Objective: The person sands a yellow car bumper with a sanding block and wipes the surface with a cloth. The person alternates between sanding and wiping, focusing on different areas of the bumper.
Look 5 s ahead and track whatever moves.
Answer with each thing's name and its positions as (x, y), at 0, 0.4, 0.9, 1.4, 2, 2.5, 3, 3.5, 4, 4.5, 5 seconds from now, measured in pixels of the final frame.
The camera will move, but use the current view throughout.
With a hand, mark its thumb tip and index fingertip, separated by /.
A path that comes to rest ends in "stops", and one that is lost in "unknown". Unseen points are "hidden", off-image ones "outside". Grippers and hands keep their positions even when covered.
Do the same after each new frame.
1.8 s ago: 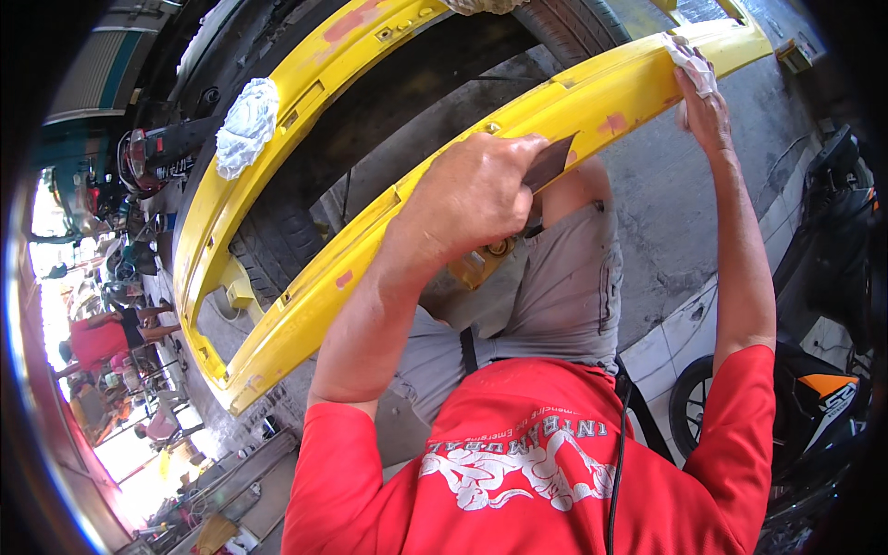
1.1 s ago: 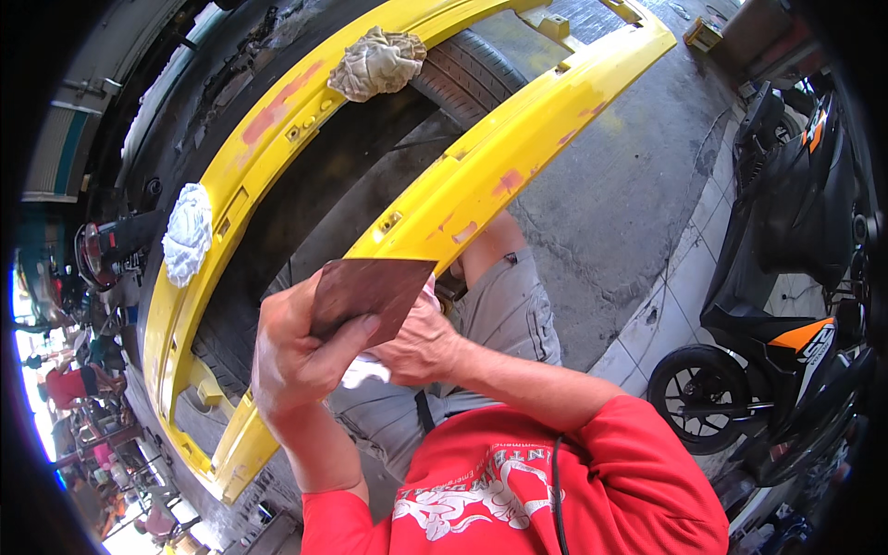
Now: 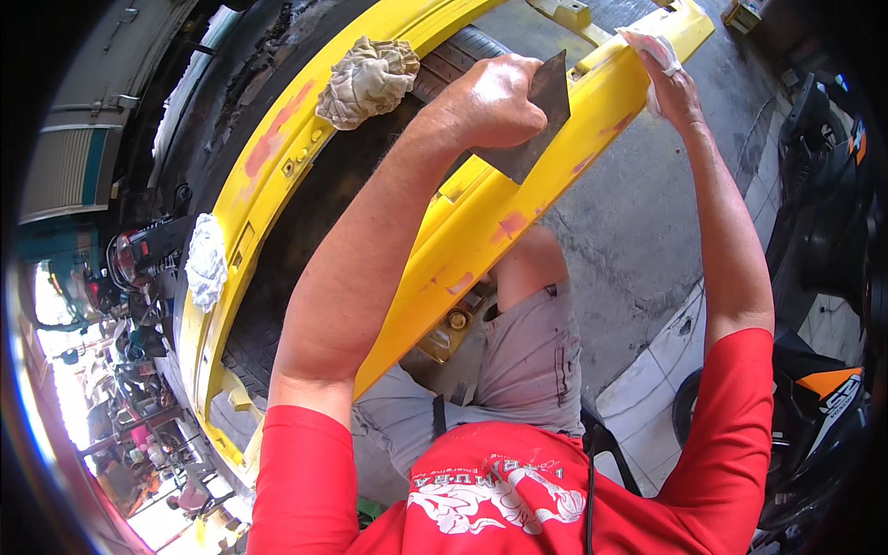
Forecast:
flat dark gray sanding plate: (530, 122) (532, 117) (534, 97) (339, 143) (332, 249) (485, 137) (531, 107) (541, 109) (571, 84) stops
stained white wiping cloth: (658, 61) (658, 60) (659, 62) (402, 341) (551, 142) (646, 95) (651, 75) stops
left hand: (533, 117)/(530, 77) (536, 113)/(537, 80) (538, 96)/(525, 68) (343, 150)/(336, 113) (334, 262)/(326, 216) (489, 144)/(483, 107) (542, 111)/(537, 78) (548, 108)/(548, 83) (568, 69)/(565, 48) (572, 63)/(570, 45) (572, 65)/(563, 40)
right hand: (641, 48)/(643, 36) (643, 51)/(649, 42) (641, 50)/(650, 45) (409, 355)/(374, 324) (534, 156)/(515, 133) (612, 97)/(605, 72) (636, 64)/(640, 57) stops

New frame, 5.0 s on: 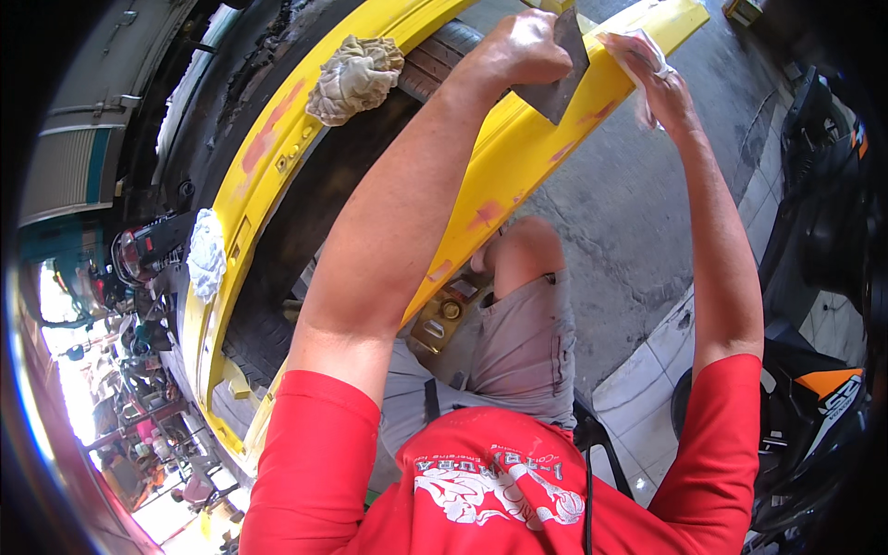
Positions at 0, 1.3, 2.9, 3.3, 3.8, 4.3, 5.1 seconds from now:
flat dark gray sanding plate: (558, 69) (229, 359) (286, 439) (336, 360) (429, 230) (463, 205) (273, 350)
stained white wiping cloth: (644, 64) (522, 139) (441, 288) (613, 105) (606, 91) (600, 93) (380, 370)
left hand: (554, 55)/(547, 30) (232, 366)/(212, 331) (289, 447)/(268, 426) (338, 378)/(329, 335) (427, 228)/(424, 180) (447, 236)/(447, 183) (276, 354)/(263, 329)
right hand: (624, 55)/(625, 43) (515, 149)/(494, 129) (431, 302)/(420, 259) (583, 95)/(593, 70) (587, 83)/(595, 69) (583, 90)/(589, 69) (402, 379)/(359, 360)

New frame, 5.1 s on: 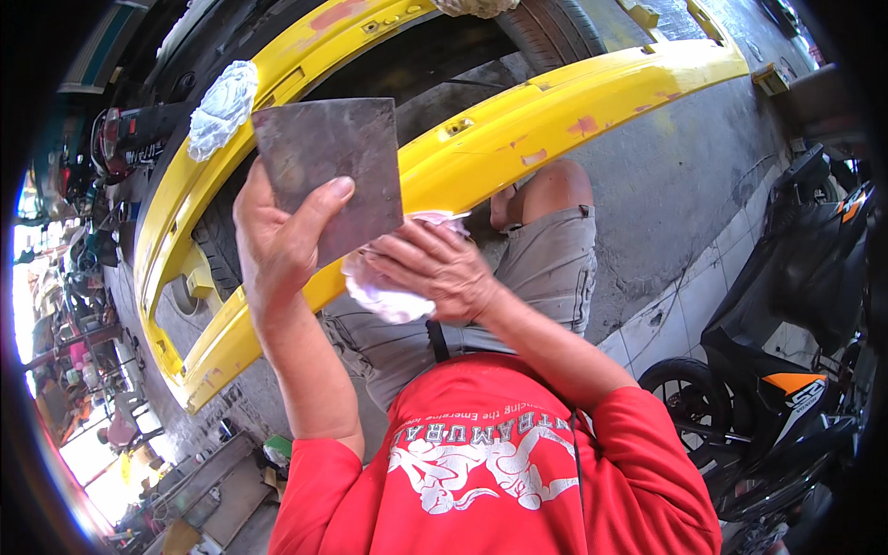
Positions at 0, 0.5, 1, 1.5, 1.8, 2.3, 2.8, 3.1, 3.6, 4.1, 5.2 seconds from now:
flat dark gray sanding plate: (330, 175) (216, 366) (223, 454) (245, 468) (245, 426) (207, 339) (218, 241) (322, 63) (354, 68) (363, 74) (207, 171)
stained white wiping cloth: (405, 269) (472, 189) (234, 377) (306, 420) (296, 410) (258, 376) (224, 404) (246, 336) (199, 389) (184, 399) (243, 336)
left hand: (337, 178)/(325, 147) (217, 366)/(200, 353) (225, 453)/(216, 452) (238, 467)/(233, 465) (237, 433)/(235, 423) (262, 413)/(221, 417) (217, 413)/(206, 402) (274, 330)/(236, 312) (208, 368)/(196, 365) (186, 385)/(184, 382) (280, 316)/(230, 305)
right hand: (424, 287)/(387, 250) (464, 208)/(447, 160) (245, 394)/(218, 383) (288, 415)/(298, 409) (264, 381)/(275, 397) (243, 352)/(246, 353) (269, 278)/(255, 262) (358, 107)/(352, 87) (385, 90)/(381, 79) (389, 95)/(387, 82) (249, 189)/(242, 181)

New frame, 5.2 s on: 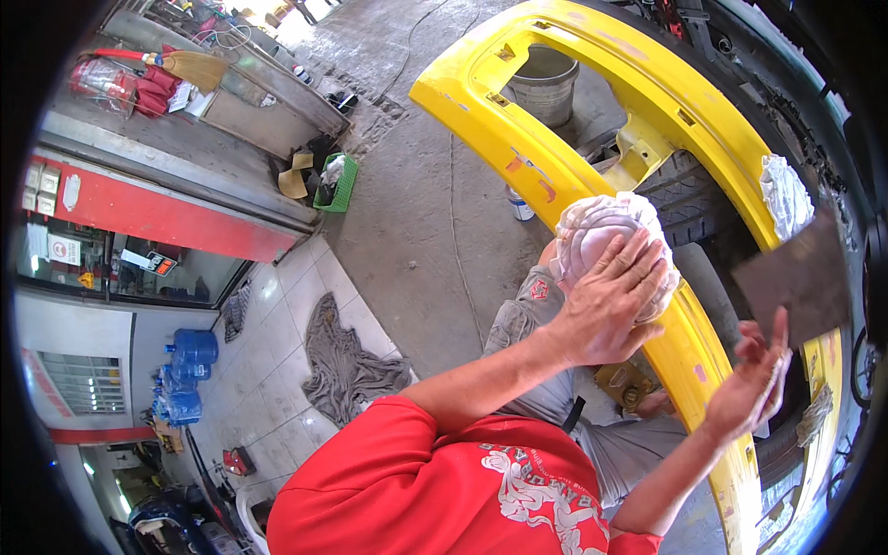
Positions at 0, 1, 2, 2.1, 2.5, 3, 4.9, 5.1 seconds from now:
flat dark gray sanding plate: (795, 284) (397, 198) (477, 133) (470, 128) (476, 130) (500, 149) (571, 218) (544, 188)
stained white wiping cloth: (613, 255) (505, 126) (657, 345) (658, 345) (659, 345) (659, 344) (657, 342) (652, 341)
left hand: (649, 325)/(659, 253) (397, 204)/(400, 194) (480, 131)/(474, 109) (478, 131)/(472, 109) (485, 131)/(483, 110) (509, 156)/(509, 132) (574, 219)/(580, 192) (549, 196)/(552, 165)
right hand: (778, 354)/(776, 319) (472, 148)/(467, 109) (632, 385)/(631, 327) (632, 385)/(632, 327) (636, 384)/(632, 327) (636, 382)/(632, 325) (626, 384)/(636, 321) (624, 376)/(655, 316)

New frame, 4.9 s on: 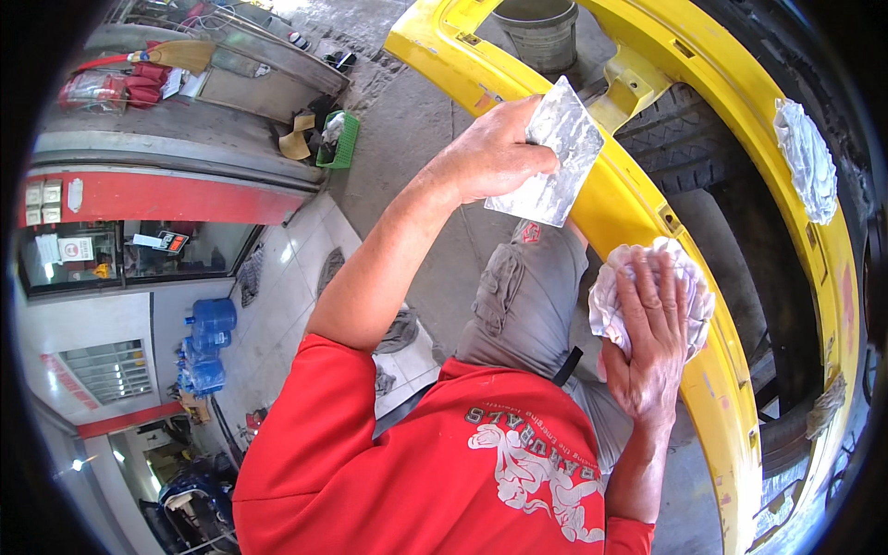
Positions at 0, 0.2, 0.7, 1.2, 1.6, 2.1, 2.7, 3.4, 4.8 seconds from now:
flat dark gray sanding plate: (547, 153) (513, 121) (384, 146) (383, 118) (480, 115) (500, 116) (542, 157) (558, 164) (363, 109)
stained white wiping cloth: (651, 297) (646, 296) (490, 89) (549, 208) (648, 328) (645, 326) (646, 326) (648, 326) (477, 108)
left hand: (548, 153)/(557, 124) (517, 130)/(521, 97) (383, 144)/(379, 125) (391, 140)/(393, 123) (486, 112)/(486, 88) (501, 120)/(503, 96) (542, 159)/(551, 129) (558, 180)/(565, 146) (376, 112)/(373, 104)
right hand: (615, 343)/(626, 272) (615, 334)/(649, 267) (463, 109)/(486, 55) (526, 250)/(537, 177) (622, 357)/(659, 300) (615, 354)/(652, 298) (615, 352)/(652, 296) (619, 352)/(657, 296) (482, 146)/(455, 115)

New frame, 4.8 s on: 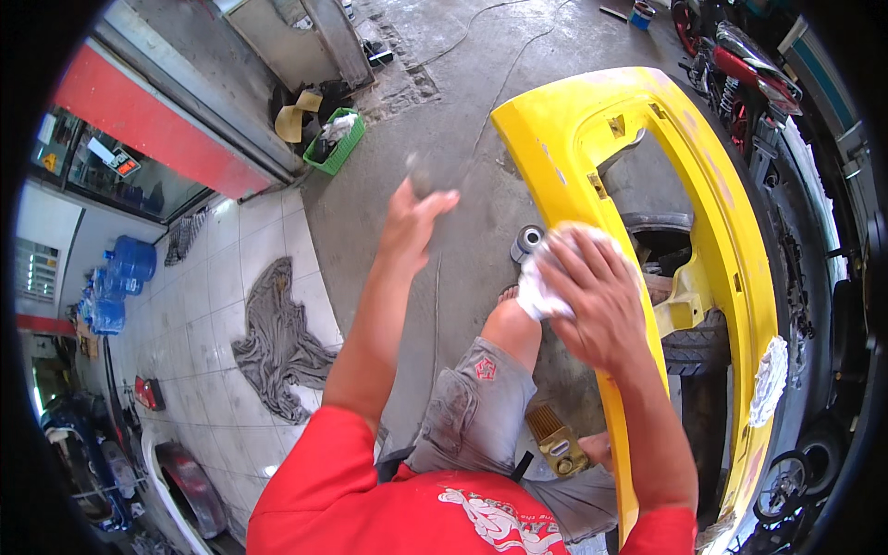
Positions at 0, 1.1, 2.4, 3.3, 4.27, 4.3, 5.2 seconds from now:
flat dark gray sanding plate: (436, 178) (500, 149) (427, 263) (427, 276) (451, 246) (456, 250) (540, 332)
stained white wiping cloth: (574, 272) (624, 427) (568, 248) (556, 211) (574, 315) (582, 324) (631, 462)
left hand: (452, 194)/(447, 177) (507, 150)/(498, 130) (429, 261)/(421, 248) (428, 276)/(424, 266) (446, 242)/(442, 235) (452, 242)/(449, 234) (553, 278)/(557, 308)
right hand: (560, 312)/(549, 265) (600, 450)/(615, 403) (556, 286)/(540, 232) (559, 241)/(540, 189) (542, 341)/(561, 287) (547, 357)/(567, 303) (610, 493)/(626, 443)

